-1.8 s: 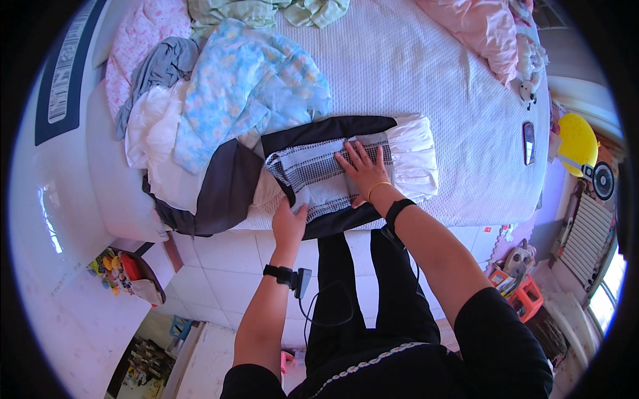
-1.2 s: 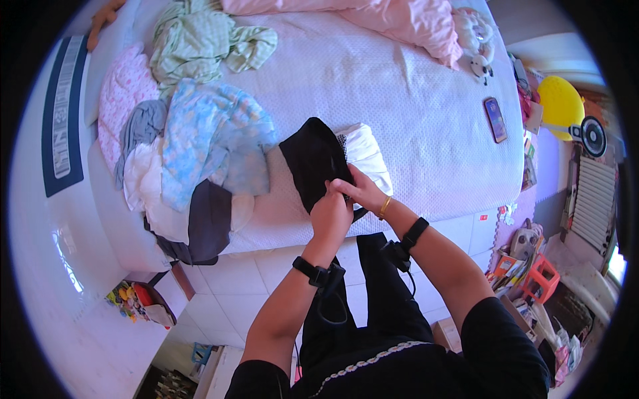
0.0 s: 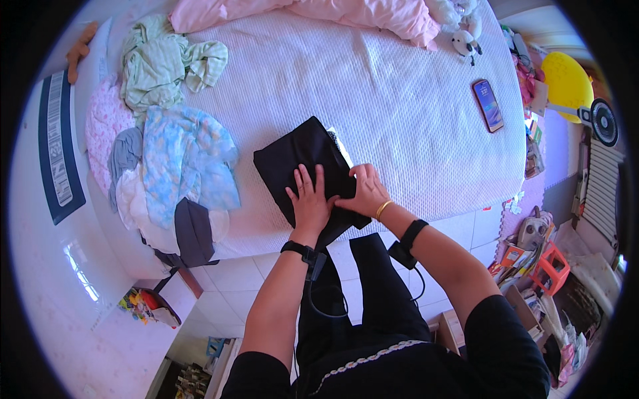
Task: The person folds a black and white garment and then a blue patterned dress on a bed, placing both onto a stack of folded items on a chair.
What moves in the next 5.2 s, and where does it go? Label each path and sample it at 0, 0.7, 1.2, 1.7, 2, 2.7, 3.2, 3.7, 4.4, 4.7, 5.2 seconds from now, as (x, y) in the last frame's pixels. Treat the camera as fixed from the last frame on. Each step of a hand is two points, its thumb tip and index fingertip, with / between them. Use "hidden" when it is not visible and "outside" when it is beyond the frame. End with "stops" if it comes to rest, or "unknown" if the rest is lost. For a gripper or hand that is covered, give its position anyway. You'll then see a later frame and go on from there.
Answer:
black and white garment: (312, 178) (311, 177) (313, 175) (325, 175) (321, 178) (320, 178) (320, 178) (320, 174) (327, 191) (340, 213) (398, 286)
left hand: (333, 205)/(315, 174) (339, 228)/(330, 198) (333, 234)/(324, 200) (328, 249)/(330, 210) (318, 228)/(309, 194) (320, 207)/(303, 161) (322, 197)/(304, 151) (311, 205)/(293, 164) (293, 189)/(285, 165) (297, 210)/(292, 181) (356, 260)/(378, 234)
right hand: (342, 202)/(349, 180) (356, 220)/(364, 212) (352, 202)/(350, 187) (367, 221)/(347, 177) (336, 159)/(342, 141) (353, 127)/(354, 123) (342, 213)/(339, 164) (358, 227)/(372, 181) (344, 207)/(359, 195) (356, 227)/(374, 210) (388, 287)/(410, 276)

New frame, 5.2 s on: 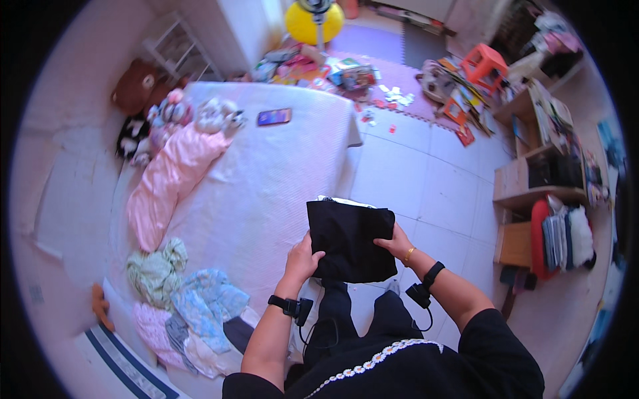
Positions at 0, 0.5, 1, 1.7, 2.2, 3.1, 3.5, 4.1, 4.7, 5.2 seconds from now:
black and white garment: (351, 240) (493, 250) (546, 262) (573, 243) (584, 234) (578, 231) stops
left hand: (322, 261)/(310, 237) (449, 243)/(459, 216) (520, 238)/(531, 219) (556, 221)/(562, 209) (568, 213)/(571, 202) (560, 229)/(573, 225) (553, 241)/(565, 234) (550, 240)/(562, 232) (553, 232)/(565, 218) (554, 231)/(566, 215)
right hand: (371, 250)/(376, 228) (479, 261)/(490, 244) (528, 274)/(538, 270) (560, 259)/(566, 261) (577, 245)/(582, 247) (567, 237)/(577, 228) (551, 248)/(563, 235) (548, 248)/(561, 235) (555, 254)/(567, 241) (563, 243)/(573, 226)

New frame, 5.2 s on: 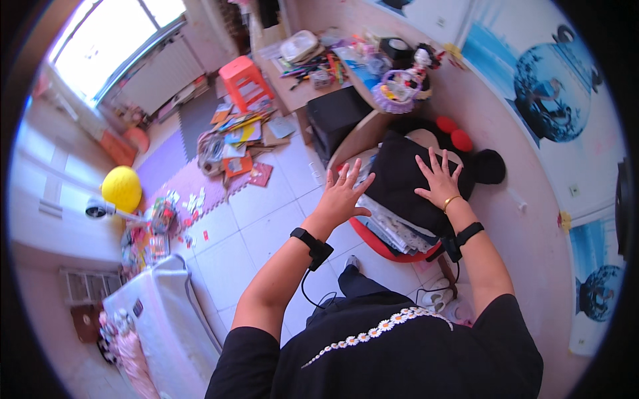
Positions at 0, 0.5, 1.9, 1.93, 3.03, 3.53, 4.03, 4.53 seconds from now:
left hand: (365, 225)/(371, 184) (292, 296)/(270, 264) (235, 389)/(218, 390) (236, 391)/(219, 392) outside outside outside outside
right hand: (415, 203)/(414, 166) (310, 263)/(283, 243) unknown

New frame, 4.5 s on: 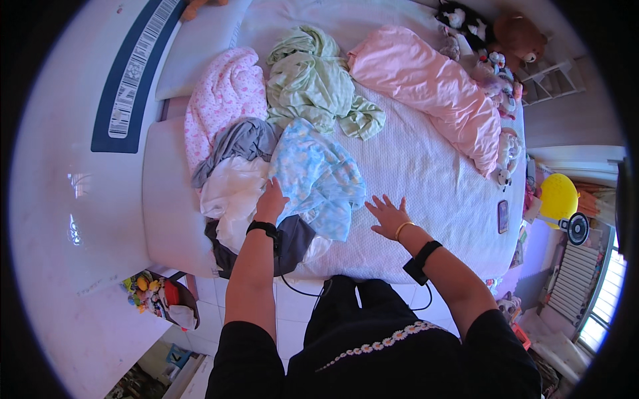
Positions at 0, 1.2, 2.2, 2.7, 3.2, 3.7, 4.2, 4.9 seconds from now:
blue patterned dress: (316, 176) (370, 201) (443, 233) (437, 256) (421, 248) (468, 263) (473, 278) (473, 263)
left hand: (284, 208)/(270, 184) (360, 254)/(362, 225) (377, 224)/(376, 214) (341, 243)/(342, 235) (373, 206)/(383, 204) (440, 277)/(441, 282) (457, 272)/(464, 259) (439, 269)/(442, 249)
right hand: (369, 239)/(363, 212) (392, 239)/(394, 233) (484, 231)/(480, 230) (501, 254)/(495, 252) (454, 254)/(453, 250) (451, 248)/(481, 219) (488, 253)/(495, 239) (506, 255)/(508, 247)

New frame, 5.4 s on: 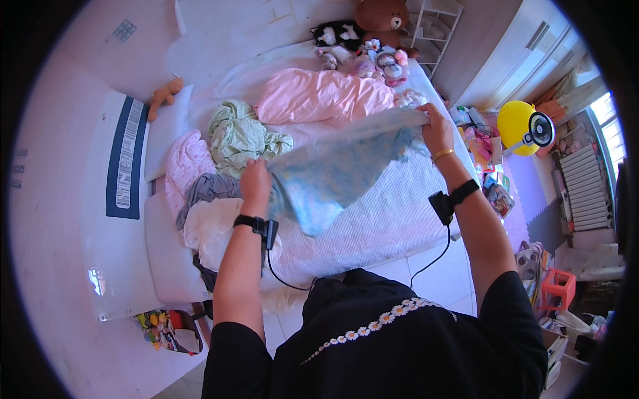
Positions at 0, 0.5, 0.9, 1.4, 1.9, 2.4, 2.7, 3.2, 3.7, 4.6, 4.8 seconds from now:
blue patterned dress: (337, 168) (311, 133) (321, 192) (332, 208) (332, 213) (328, 215) (326, 213) (321, 215) (323, 210) (328, 212) (328, 212)
left hand: (257, 179)/(259, 175) (233, 194)/(235, 187) (291, 255)/(288, 256) (316, 282)/(315, 283) (284, 263)/(285, 263) (273, 263)/(268, 257) (279, 263)/(267, 243) (253, 275)/(254, 268) (268, 246)/(270, 244) (309, 186)/(313, 180) (318, 176)/(325, 166)
right hand: (420, 126)/(413, 113) (413, 133)/(400, 124) (417, 204)/(405, 202) (427, 221)/(421, 220) (404, 236)/(393, 233) (383, 249)/(372, 242) (380, 254)/(368, 244) (377, 255)/(366, 246) (389, 245)/(380, 236) (399, 198)/(388, 185) (398, 197)/(388, 185)

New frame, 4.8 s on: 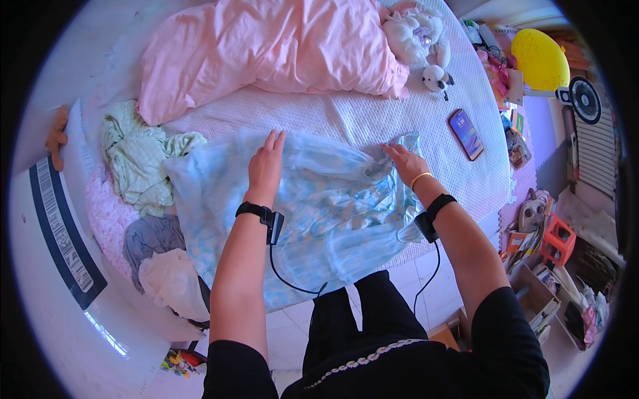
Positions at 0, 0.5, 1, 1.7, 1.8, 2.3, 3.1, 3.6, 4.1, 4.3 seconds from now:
blue patterned dress: (298, 207) (297, 208) (298, 201) (301, 201) (295, 199) (300, 200) (298, 206) (302, 216) (307, 234) (310, 238)
left hand: (269, 164)/(277, 143) (269, 155)/(272, 147) (325, 245)/(320, 228) (303, 242)/(302, 242) (294, 241)/(293, 241) (297, 243)/(297, 242) (264, 159)/(267, 139) (262, 163)/(268, 147) (250, 241)/(252, 240) (252, 271)/(252, 271)
right hand: (396, 170)/(379, 152) (402, 157)/(400, 152) (398, 226)/(396, 203) (435, 206)/(432, 196) (433, 197)/(429, 183) (435, 205)/(432, 197) (396, 168)/(389, 150) (368, 173)/(363, 166) (388, 191)/(384, 193) (394, 198)/(386, 199)

